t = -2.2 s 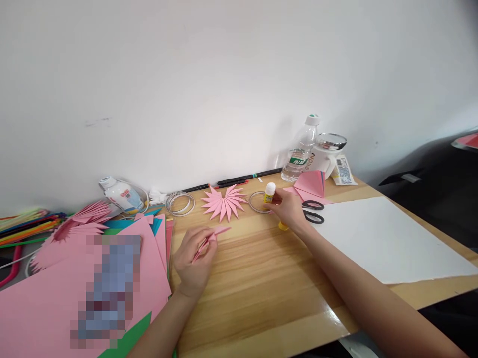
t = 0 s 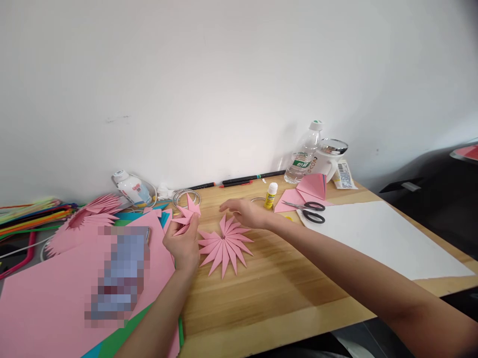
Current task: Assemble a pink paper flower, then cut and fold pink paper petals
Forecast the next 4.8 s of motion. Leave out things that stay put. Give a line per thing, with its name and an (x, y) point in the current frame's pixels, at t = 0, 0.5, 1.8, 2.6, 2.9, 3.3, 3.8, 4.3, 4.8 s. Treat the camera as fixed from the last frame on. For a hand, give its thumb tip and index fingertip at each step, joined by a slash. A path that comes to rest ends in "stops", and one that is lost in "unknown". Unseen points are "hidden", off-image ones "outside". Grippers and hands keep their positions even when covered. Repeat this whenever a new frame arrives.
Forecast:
small pink paper petal cluster: (187, 215) (192, 214) (219, 225) (212, 221) (212, 221) (194, 214) (187, 209) (198, 216) (206, 217)
large pink paper flower: (225, 246) (224, 247) (224, 247) (224, 247) (224, 247) (224, 247) (219, 251) stops
left hand: (197, 215)/(192, 215) (201, 217)/(197, 218) (229, 228)/(228, 224) (221, 224)/(216, 223) (222, 224)/(217, 223) (206, 214)/(199, 213) (199, 212)/(191, 211) (210, 218)/(204, 220) (215, 221)/(208, 220)
right hand: (239, 213)/(222, 213) (243, 225)/(246, 222) (252, 225)/(252, 230) (242, 215)/(238, 218) (242, 213)/(232, 211) (241, 215)/(228, 213) (257, 257)/(246, 261) (230, 254)/(215, 247) (234, 234)/(229, 233)

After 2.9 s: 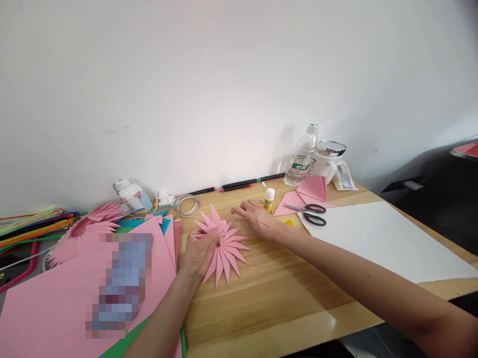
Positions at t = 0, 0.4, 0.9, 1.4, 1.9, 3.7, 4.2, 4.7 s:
small pink paper petal cluster: (213, 227) (195, 220) (188, 215) (200, 222) (207, 223) (258, 238) (253, 231) (245, 229)
large pink paper flower: (224, 254) (224, 254) (221, 257) (219, 262) (218, 258) hidden (230, 264) (226, 266)
left hand: (223, 230)/(219, 229) (207, 220)/(201, 219) (200, 217)/(192, 217) (211, 223)/(205, 225) (217, 226)/(210, 225) unknown
right hand: (243, 217)/(233, 215) (243, 220)/(229, 217) (260, 262)/(249, 266) (232, 259)/(217, 252) (235, 239)/(231, 238) (254, 249)/(257, 242) (251, 239)/(254, 229) (242, 231)/(245, 230)

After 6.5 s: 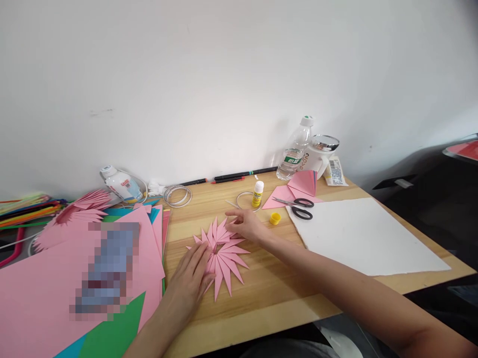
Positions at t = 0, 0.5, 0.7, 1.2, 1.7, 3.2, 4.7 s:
left hand: (211, 272)/(213, 246) (213, 272)/(215, 246) (213, 273)/(215, 246) (211, 270)/(218, 253) (208, 273)/(218, 255) (210, 272)/(217, 249) (223, 266)/(224, 240)
right hand: (228, 229)/(224, 215) (227, 229)/(223, 218) (227, 230)/(223, 221) (226, 235)/(221, 217) (225, 234)/(221, 219) (235, 241)/(226, 236) (240, 252)/(235, 251)

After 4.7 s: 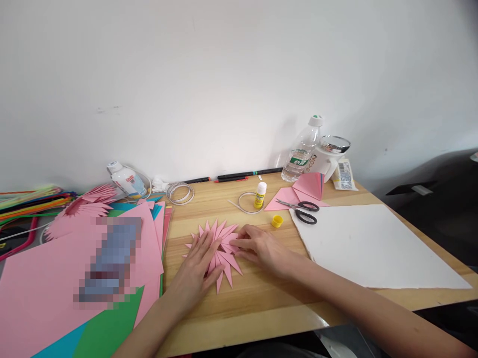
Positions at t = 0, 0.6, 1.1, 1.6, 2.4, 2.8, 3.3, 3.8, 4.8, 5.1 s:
right hand: (238, 253)/(234, 252) (239, 277)/(233, 253) (237, 276)/(236, 257) (238, 279)/(232, 250) (238, 276)/(231, 242) (245, 242)/(239, 235) (236, 234)/(234, 234) (236, 235)/(238, 229) (237, 233)/(238, 228) (236, 238)/(237, 227)

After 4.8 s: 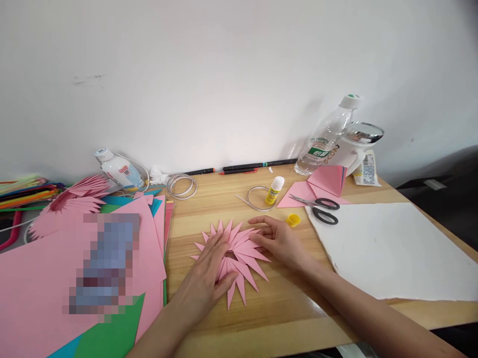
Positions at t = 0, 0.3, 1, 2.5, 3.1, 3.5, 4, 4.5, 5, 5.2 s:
left hand: (232, 272)/(233, 242) (232, 271)/(232, 243) (232, 272)/(232, 242) (234, 273)/(235, 252) (233, 270)/(232, 240) (232, 269)/(232, 239) (228, 291)/(234, 255) (240, 301)/(232, 245) (230, 299)/(235, 249) (223, 295)/(241, 251)
right hand: (250, 235)/(249, 228) (248, 240)/(248, 226) (247, 244)/(247, 231) (244, 251)/(245, 232) (244, 255)/(244, 235) (242, 255)/(242, 237) (256, 284)/(243, 265) (258, 305)/(237, 268) (254, 299)/(235, 269) (254, 315)/(233, 271)

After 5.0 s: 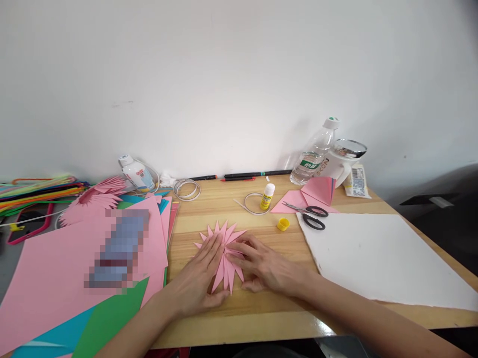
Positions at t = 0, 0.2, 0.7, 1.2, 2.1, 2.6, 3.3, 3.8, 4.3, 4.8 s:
small pink paper petal cluster: (232, 239) (233, 238) (226, 237) (233, 242) (236, 229) (237, 234) (241, 242) (243, 259) (243, 259) (243, 263)
large pink paper flower: (224, 256) (225, 255) (222, 256) (226, 260) (229, 248) (232, 253) (235, 264) (238, 283) (237, 285) (239, 289)
left hand: (221, 288)/(229, 243) (216, 284)/(233, 245) (197, 262)/(200, 248) (205, 256)/(192, 239) (213, 232)/(210, 221) (230, 244)/(227, 244) (238, 252)/(233, 249) (239, 270)/(236, 269) (240, 276)/(238, 272) (240, 279)/(239, 275)
right hand: (242, 288)/(227, 261) (240, 300)/(226, 262) (222, 263)/(215, 219) (236, 259)/(233, 229) (247, 239)/(248, 237) (250, 237)/(246, 233) (238, 242)/(244, 246) (248, 287)/(242, 266) (246, 283)/(245, 259) (247, 268)/(248, 274)

